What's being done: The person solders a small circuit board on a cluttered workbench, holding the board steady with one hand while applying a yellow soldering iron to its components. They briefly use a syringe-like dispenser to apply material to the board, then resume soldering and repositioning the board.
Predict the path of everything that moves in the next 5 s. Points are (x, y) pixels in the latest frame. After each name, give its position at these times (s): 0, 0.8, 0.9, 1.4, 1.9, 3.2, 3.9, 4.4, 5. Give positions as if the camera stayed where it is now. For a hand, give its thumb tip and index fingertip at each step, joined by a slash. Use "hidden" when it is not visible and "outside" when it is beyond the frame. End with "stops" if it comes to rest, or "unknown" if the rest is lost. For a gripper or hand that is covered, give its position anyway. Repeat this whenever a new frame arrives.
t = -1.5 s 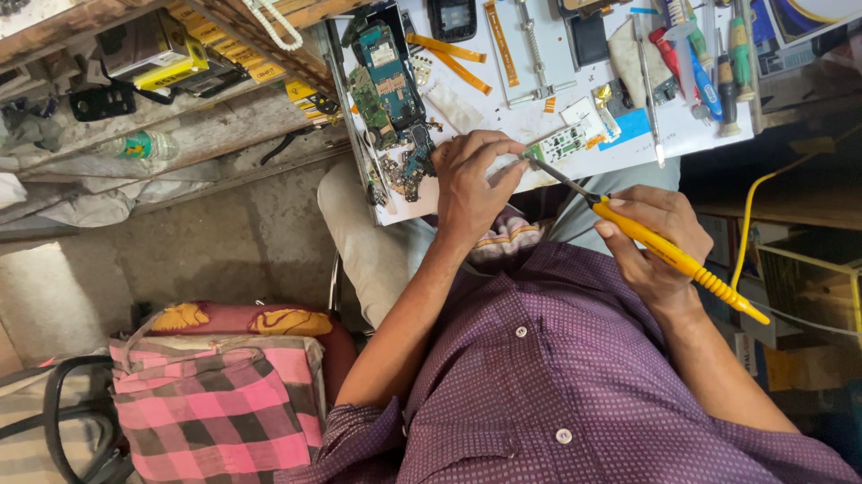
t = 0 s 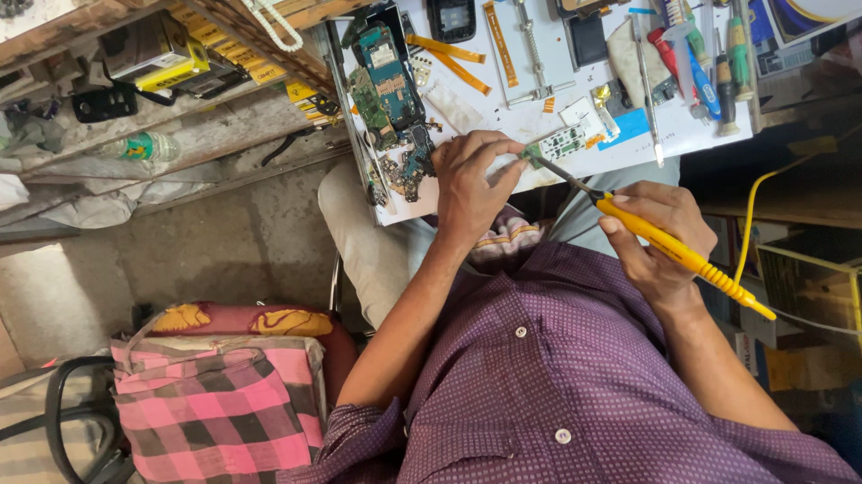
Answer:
yellow soldering iron: (663, 242) (664, 243) (669, 243) (719, 231) (724, 232) (709, 232) (702, 230) (697, 232) (698, 236)
thin orange flex strip: hidden hidden hidden hidden (478, 132) (494, 130) (506, 148) (511, 151) (517, 151)
metal tweezers: (504, 171) (503, 171) (502, 171) (492, 177) hidden (384, 182) stops
left hand: (523, 166)/(517, 151) (523, 167)/(517, 152) (522, 167)/(516, 152) (512, 167)/(509, 141) (469, 139)/(466, 125) (484, 140)/(479, 131) (492, 158)/(489, 148) (496, 163)/(493, 156) (504, 163)/(500, 154)
right hand: (600, 214)/(620, 202) (604, 212)/(622, 201) (609, 211)/(627, 201) (660, 196)/(686, 187) (667, 196)/(692, 187) (653, 200)/(672, 196) (647, 200)/(669, 192) (640, 204)/(661, 200) (638, 211)/(659, 201)

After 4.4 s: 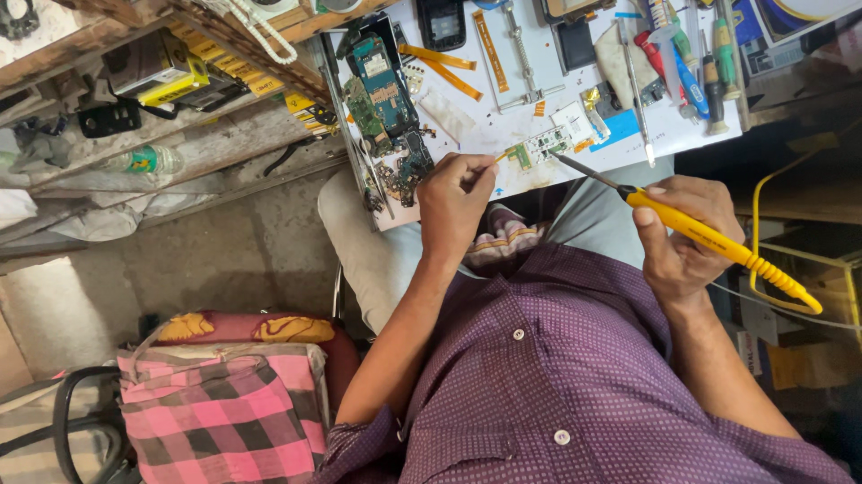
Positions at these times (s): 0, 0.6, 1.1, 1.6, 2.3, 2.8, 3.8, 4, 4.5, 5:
yellow soldering iron: (694, 230) (694, 234) (706, 223) (680, 219) (680, 228) (659, 242) (655, 242) stops
thin orange flex strip: (505, 155) (511, 154) (518, 152) (517, 152) (510, 164) (511, 175) stops
left hand: (491, 167)/(488, 160) (499, 166)/(495, 158) (505, 163)/(503, 156) (503, 164)/(503, 159) (498, 179)/(497, 173) stops
right hand: (636, 203)/(656, 198) (633, 210)/(654, 199) (648, 199)/(669, 191) (617, 196)/(642, 190) (621, 202)/(646, 195) (603, 218)/(620, 209) (597, 217)/(613, 209) stops

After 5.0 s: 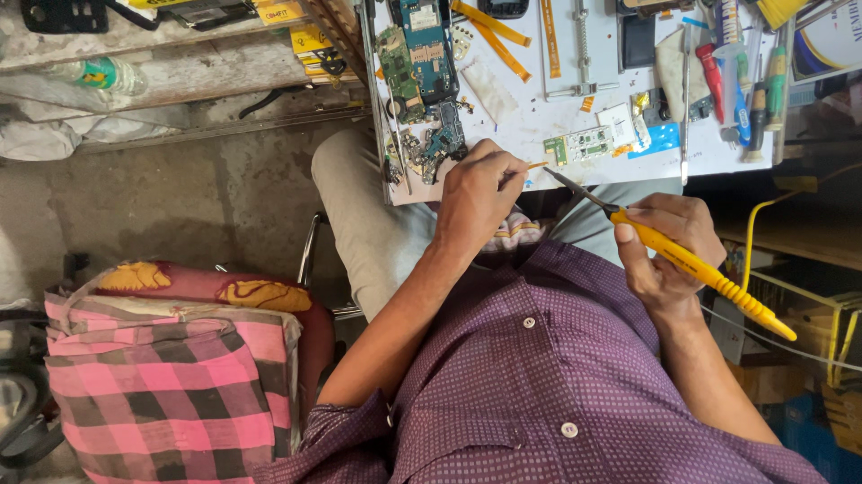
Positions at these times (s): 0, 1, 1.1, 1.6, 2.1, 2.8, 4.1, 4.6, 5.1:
yellow soldering iron: (671, 251) (669, 249) (671, 250) (667, 247) (668, 248) (667, 248) (729, 238) (712, 236) (695, 236)
thin orange flex strip: (536, 165) (535, 166) (536, 165) (535, 165) (535, 165) (535, 165) (546, 142) stops
left hand: (519, 174)/(520, 169) (519, 174)/(520, 169) (521, 173)/(520, 168) (522, 173)/(521, 168) (522, 174)/(521, 169) (521, 173)/(520, 168) (529, 152)/(526, 146) stops
right hand: (617, 219)/(637, 212) (616, 217)/(634, 211) (616, 218)/(635, 213) (613, 216)/(633, 209) (613, 217)/(631, 211) (611, 216)/(630, 209) (680, 202)/(696, 200) (658, 204)/(677, 202) (640, 204)/(662, 198)

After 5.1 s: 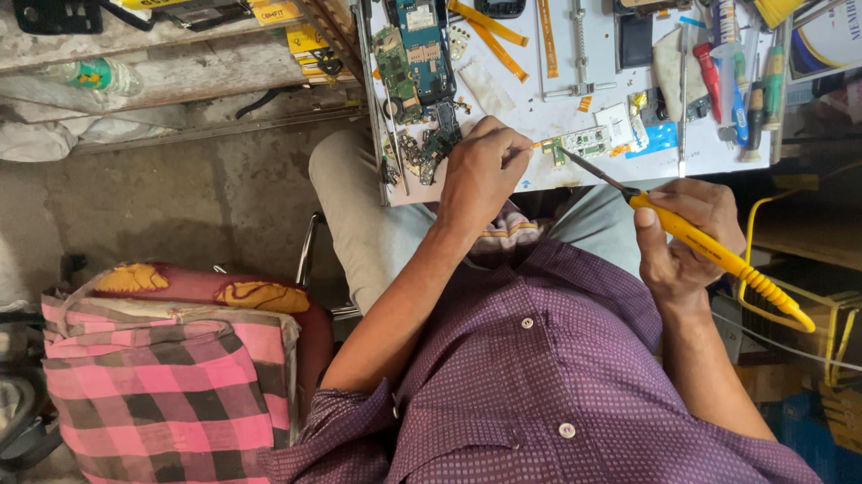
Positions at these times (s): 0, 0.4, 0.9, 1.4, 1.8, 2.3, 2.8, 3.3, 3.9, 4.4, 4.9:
yellow soldering iron: (692, 237) (688, 234) (684, 233) (684, 232) (697, 250) (659, 147) (640, 138) (615, 152) (599, 156) stops
small green and white circuit board: (575, 144) (575, 144) (575, 144) (575, 144) (575, 144) (575, 145) (573, 143) (567, 142) (564, 144) (558, 143) (554, 142)
left hand: (525, 152)/(524, 147) (526, 153)/(525, 148) (524, 153)/(523, 147) (524, 153)/(523, 147) (524, 152)/(524, 146) (527, 152)/(524, 142) (534, 147)/(530, 136) (528, 146)/(526, 138) (527, 145)/(523, 138) (529, 139)/(524, 136) (535, 140)/(532, 130)
right hand: (637, 204)/(659, 198) (635, 202)/(658, 197) (629, 203)/(650, 197) (627, 200)/(651, 195) (650, 205)/(678, 192) (621, 152)/(641, 138) (592, 149)/(613, 136) (585, 159)/(600, 147) (574, 166)/(580, 155) stops

